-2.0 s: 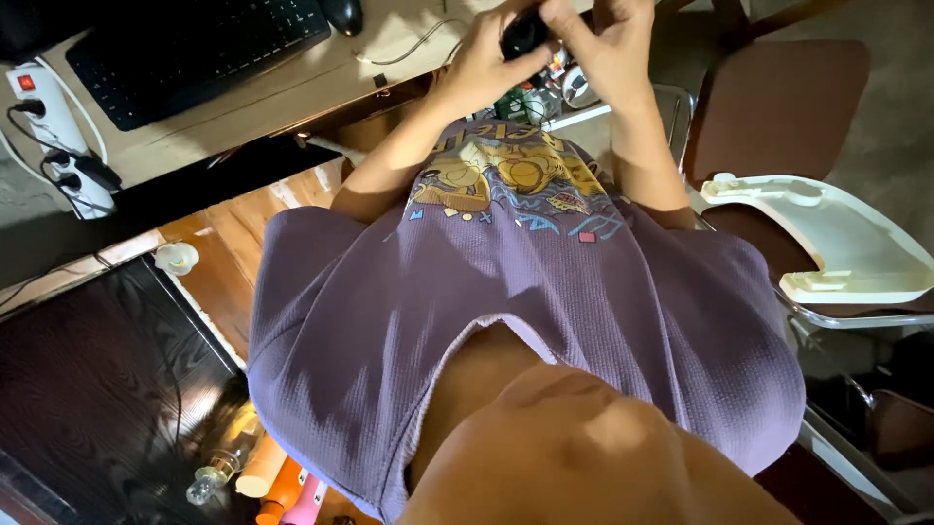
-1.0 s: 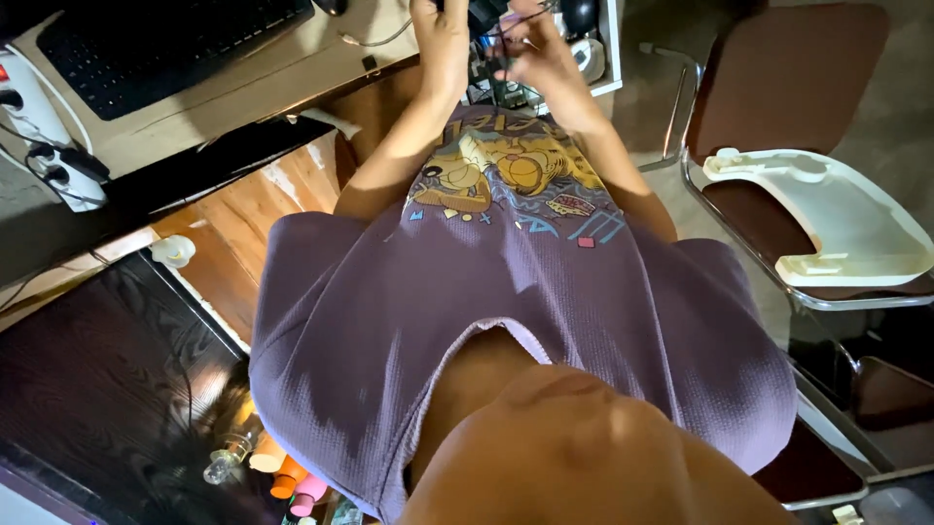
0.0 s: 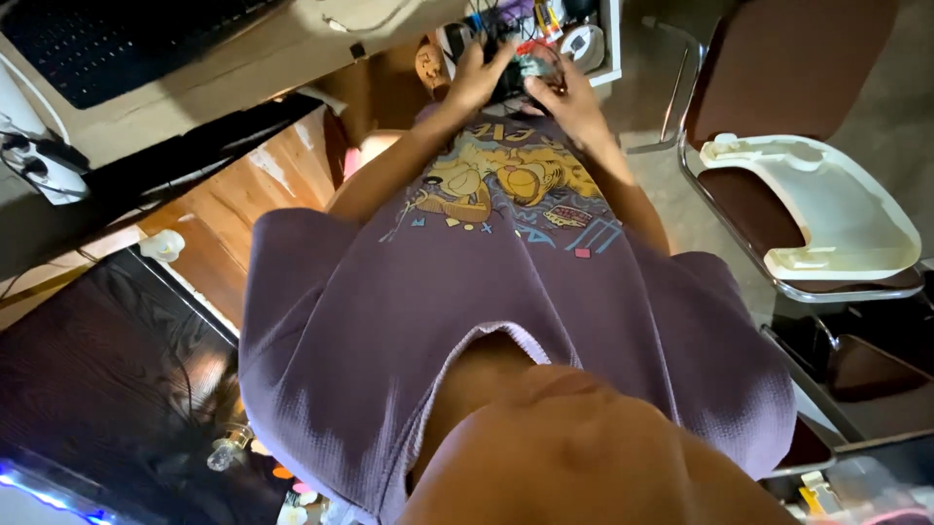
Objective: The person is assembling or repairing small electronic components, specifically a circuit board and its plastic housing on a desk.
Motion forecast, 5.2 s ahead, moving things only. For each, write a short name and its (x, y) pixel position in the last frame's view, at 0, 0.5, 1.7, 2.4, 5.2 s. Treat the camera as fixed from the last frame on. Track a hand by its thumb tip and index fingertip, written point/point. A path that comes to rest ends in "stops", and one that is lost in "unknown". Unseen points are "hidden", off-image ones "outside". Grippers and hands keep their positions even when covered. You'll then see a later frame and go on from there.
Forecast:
left hand: (515, 38)/(510, 37) (538, 32)/(534, 40) (486, 54)/(482, 32) (474, 47)/(481, 32) unknown
right hand: (528, 79)/(532, 49) (530, 62)/(533, 62) (537, 34)/(543, 23) (500, 89)/(498, 49) unknown

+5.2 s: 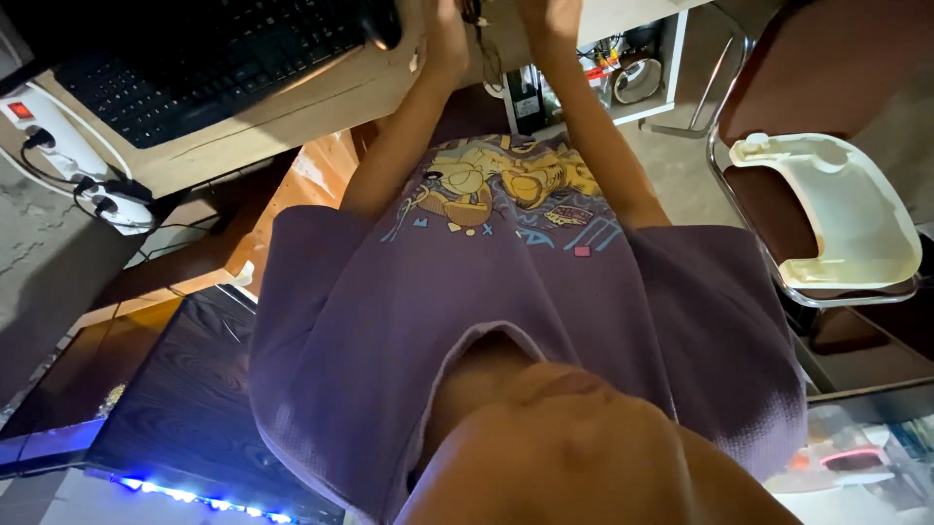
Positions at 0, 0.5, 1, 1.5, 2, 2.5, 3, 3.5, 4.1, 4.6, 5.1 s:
thin black cable with yellow plug: hidden hidden (483, 36) (490, 35) (511, 82) (537, 122) (521, 76) (522, 91) (558, 95) (545, 70) (541, 99)

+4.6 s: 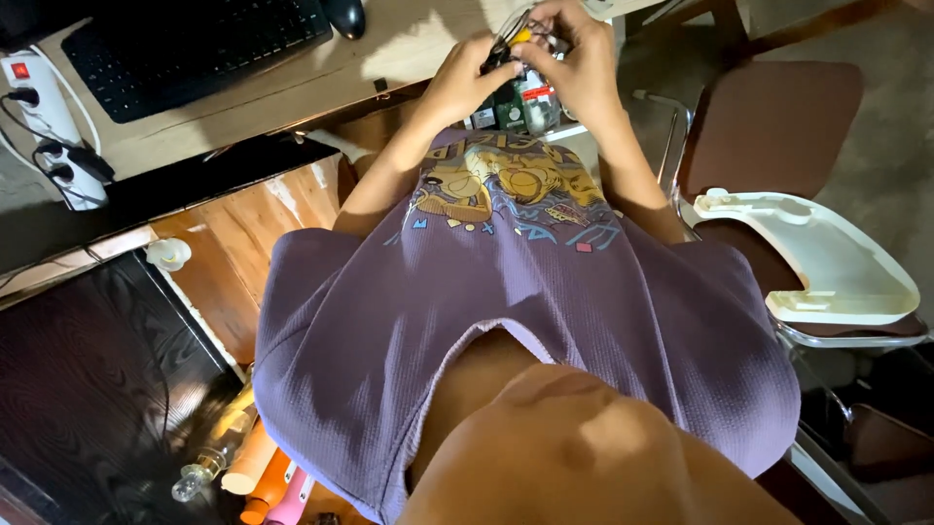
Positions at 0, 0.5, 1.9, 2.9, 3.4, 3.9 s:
thin black cable with yellow plug: (518, 35) (514, 64) (502, 121) hidden hidden hidden
left hand: (520, 71)/(497, 67) (509, 82)/(501, 81) (497, 123)/(492, 98) (508, 140)/(502, 105) (500, 160)/(502, 137) (490, 140)/(489, 134)
right hand: (519, 48)/(534, 19) (501, 97)/(514, 38) (522, 107)/(521, 101) (538, 115)/(542, 116) (564, 143)/(562, 126) (556, 124)/(554, 121)

